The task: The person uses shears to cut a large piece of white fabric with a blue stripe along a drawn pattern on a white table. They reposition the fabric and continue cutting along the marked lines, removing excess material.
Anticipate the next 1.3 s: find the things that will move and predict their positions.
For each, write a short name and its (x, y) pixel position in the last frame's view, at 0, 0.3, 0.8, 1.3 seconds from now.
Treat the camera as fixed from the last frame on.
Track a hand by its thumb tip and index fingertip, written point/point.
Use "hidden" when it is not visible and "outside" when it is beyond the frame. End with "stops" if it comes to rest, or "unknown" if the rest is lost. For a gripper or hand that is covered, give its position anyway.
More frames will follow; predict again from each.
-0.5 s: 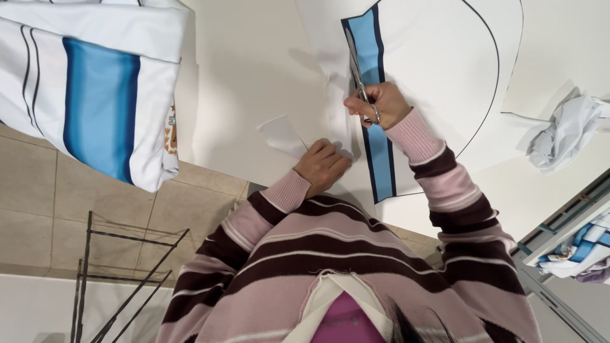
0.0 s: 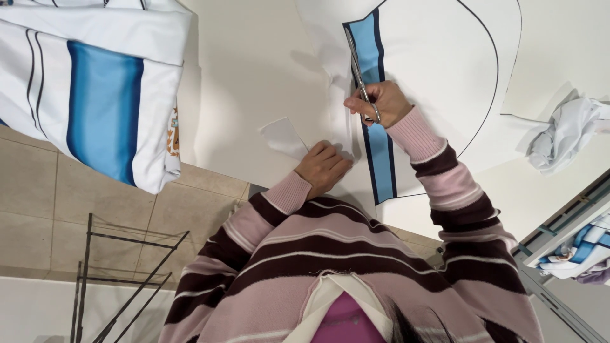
metal shears: (360, 84) (360, 83) (365, 81) (364, 71)
right hand: (346, 102)/(355, 110) (346, 99)/(352, 110) (349, 101)/(362, 108) (347, 89)/(361, 101)

